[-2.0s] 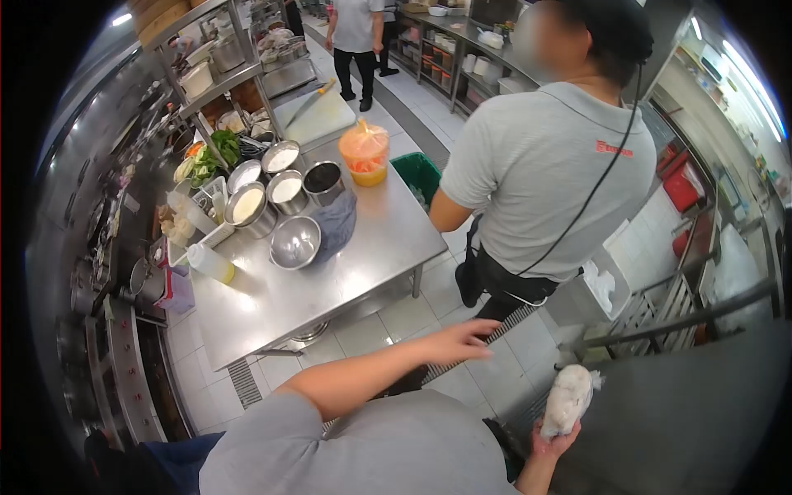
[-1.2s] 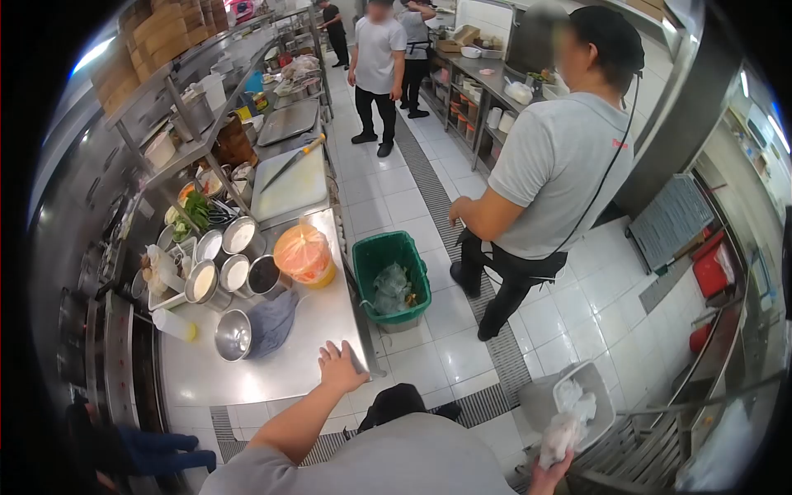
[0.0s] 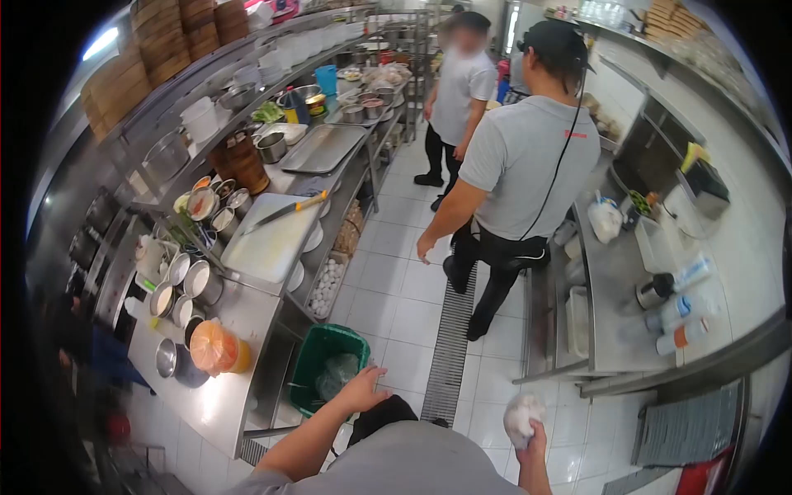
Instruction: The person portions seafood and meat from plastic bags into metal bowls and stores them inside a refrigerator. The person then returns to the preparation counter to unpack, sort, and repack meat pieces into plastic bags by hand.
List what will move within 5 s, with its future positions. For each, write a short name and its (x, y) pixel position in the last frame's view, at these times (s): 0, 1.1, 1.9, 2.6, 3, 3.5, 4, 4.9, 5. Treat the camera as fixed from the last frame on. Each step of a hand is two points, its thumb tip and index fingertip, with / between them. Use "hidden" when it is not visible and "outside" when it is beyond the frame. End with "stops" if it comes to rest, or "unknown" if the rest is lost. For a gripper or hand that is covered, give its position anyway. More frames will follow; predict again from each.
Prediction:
small plastic bag of white seafood: (523, 418) (364, 200) (314, 164) (315, 146) stops
left hand: (388, 391)/(382, 366) (360, 204)/(359, 206) (311, 163)/(304, 171) (315, 147)/(303, 145) (324, 113)/(315, 111) (354, 92)/(348, 92) (362, 92)/(357, 91) (381, 98)/(374, 94) (381, 98)/(374, 95)
right hand: (530, 419)/(526, 409) (493, 212)/(492, 215) (419, 153)/(420, 153) (392, 122)/(392, 121) (399, 102)/(401, 103) (393, 78)/(399, 76) (391, 72)/(390, 71) stops

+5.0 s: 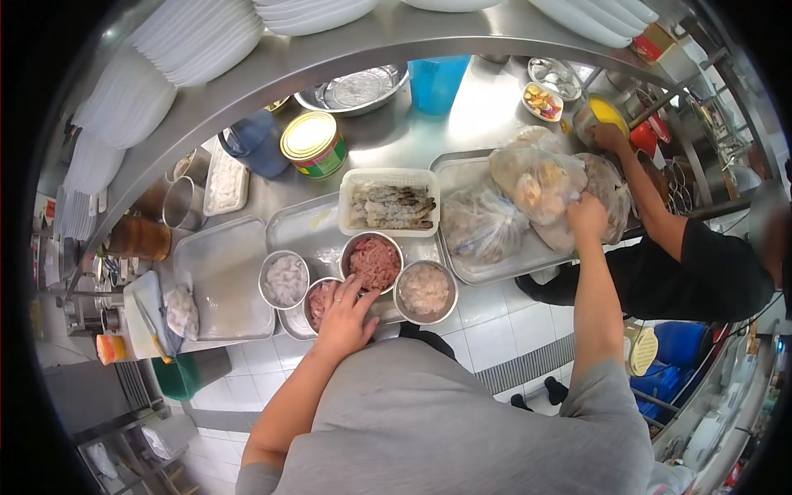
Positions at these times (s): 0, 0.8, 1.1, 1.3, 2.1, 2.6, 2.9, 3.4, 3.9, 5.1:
large clear bag of pale meat pieces: (559, 230) (557, 292) (551, 291) (529, 289) (374, 279) (377, 273) (379, 275) (389, 282) (387, 280) (395, 278)
metal bowl of pale meat: (426, 292) (426, 292) (428, 290) (427, 288) (225, 300) (238, 304) stops
metal bowl of dark red meat: (372, 262) (372, 262) (370, 259) (362, 258) (190, 301) (201, 307) stops
left hand: (373, 315)/(375, 290) (378, 298)/(370, 269) (399, 281)/(397, 274) (396, 278)/(392, 272) (207, 300)/(203, 296) (222, 305)/(214, 301) (293, 288)/(283, 259) (389, 275)/(391, 268) (391, 280)/(379, 277) (375, 266)/(376, 263)
right hand: (571, 201)/(579, 200) (593, 278)/(598, 286) (591, 284)/(594, 289) (569, 283)/(571, 289) (404, 275)/(410, 266) (408, 264)/(414, 249) (396, 265)/(402, 255) (394, 279)/(386, 264) (390, 279)/(388, 269) (423, 265)/(424, 259)

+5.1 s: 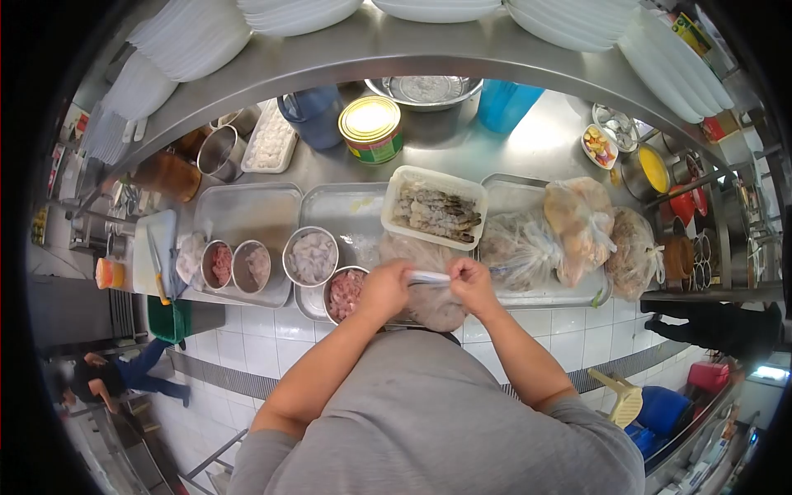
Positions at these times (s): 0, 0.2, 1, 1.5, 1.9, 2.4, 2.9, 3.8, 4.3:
large clear bag of pale meat pieces: (424, 285) (422, 285) (422, 286) (407, 284) (369, 303) (400, 294) (401, 276) (394, 270) (399, 273)
left hand: (409, 268)/(410, 266) (401, 261)/(399, 255) (423, 263)/(420, 255) (379, 236)/(393, 237) (354, 242)/(368, 225) (375, 243)/(372, 226) (374, 213)/(379, 204) (241, 275)/(229, 269) (247, 293)/(251, 293)
right hand: (454, 279)/(458, 273) (462, 272)/(466, 261) (457, 249)/(456, 244) (471, 250)/(467, 232) (414, 274)/(419, 250) (463, 312)/(473, 280) (461, 319)/(477, 276) (422, 274)/(414, 246) (416, 269)/(400, 245)

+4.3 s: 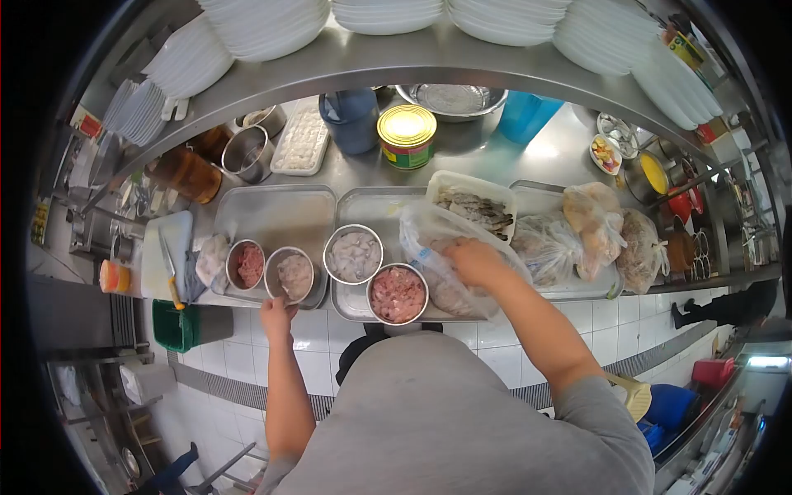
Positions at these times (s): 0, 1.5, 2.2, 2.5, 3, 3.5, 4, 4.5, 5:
large clear bag of pale meat pieces: (455, 264) (487, 255) stops
metal bowl of pale meat: (291, 275) (431, 271) (394, 287) (400, 286) (421, 284) (408, 284) (396, 290) (405, 292) (436, 289)
left hand: (279, 293)/(281, 294) (397, 278)/(391, 281) (359, 296)/(359, 304) (366, 294)/(366, 300) (388, 288)/(386, 293) (374, 290)/(374, 295) (361, 299)/(362, 305) (370, 298)/(369, 303) (401, 287)/(400, 294)
right hand: (458, 265)/(441, 243) (470, 257)/(476, 233) (462, 289)/(454, 263) (463, 288)/(455, 270) (467, 290)/(460, 263) (478, 260)/(477, 245) (451, 288)/(446, 264) (473, 274)/(471, 255) (426, 294)/(420, 280)

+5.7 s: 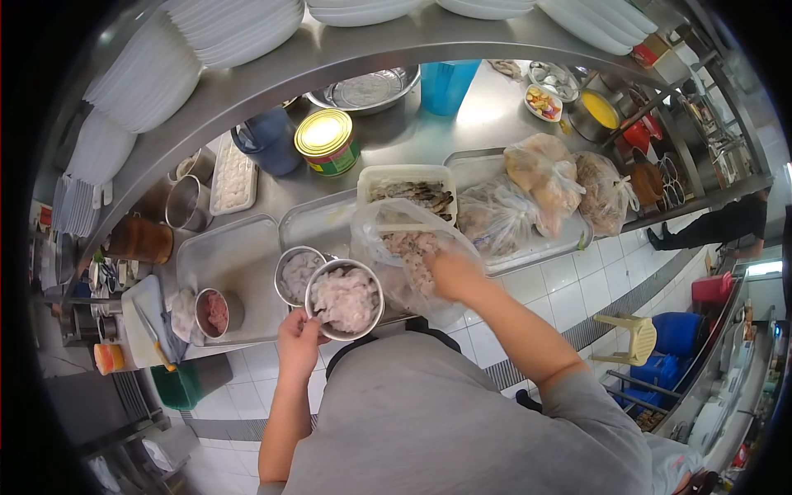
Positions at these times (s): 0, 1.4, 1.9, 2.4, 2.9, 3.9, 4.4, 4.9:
metal bowl of pale meat: (344, 299) (375, 294) (369, 298) (343, 310) (344, 307) (380, 289) (389, 293) (387, 295)
left hand: (315, 315)/(319, 319) (348, 302)/(348, 307) (339, 308)/(341, 313) (316, 326)/(319, 330) (317, 321)/(319, 328) (351, 296)/(350, 303) (360, 300)/(361, 302) (356, 302)/(356, 309)
right hand: (439, 277)/(435, 266) (383, 311)/(370, 290) (394, 296)/(384, 281) (440, 283)/(435, 262) (420, 291)/(415, 279) (393, 323)/(361, 290) (382, 318)/(364, 290) (372, 324)/(353, 293)

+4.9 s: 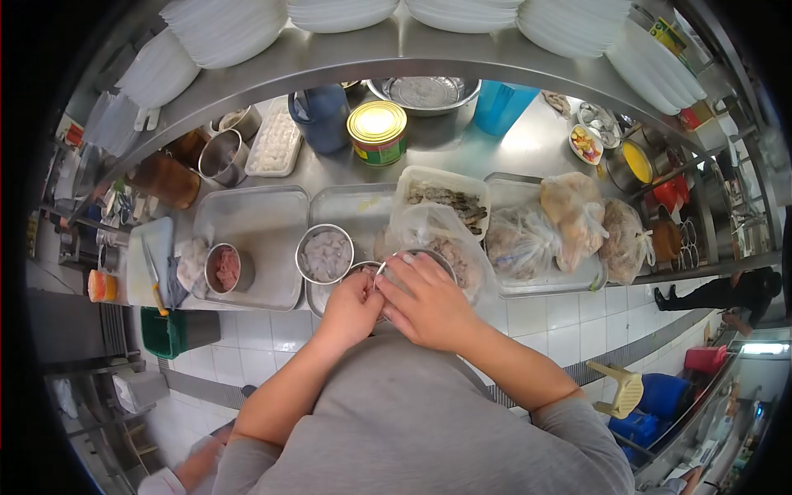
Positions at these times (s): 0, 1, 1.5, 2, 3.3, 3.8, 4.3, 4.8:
large clear bag of pale meat pieces: (442, 252) (413, 262) (434, 267) (451, 255) (465, 280) (499, 286) (481, 291) (496, 271)
metal bowl of pale meat: (416, 287) (249, 289) (257, 278) (266, 281) stops
left hand: (378, 289)/(376, 296) (242, 311)/(244, 316) (255, 301)/(260, 307) (245, 302)/(239, 303) (417, 243)/(415, 244) (489, 237)/(482, 194) (470, 252)/(453, 224) (461, 245)/(458, 237)
right hand: (393, 312)/(383, 278) (459, 258)/(457, 250) (452, 270)/(452, 263) (538, 263)/(503, 242) (508, 301)/(498, 296) (473, 210)/(465, 194) (367, 185)/(363, 190) (503, 100)/(491, 100)

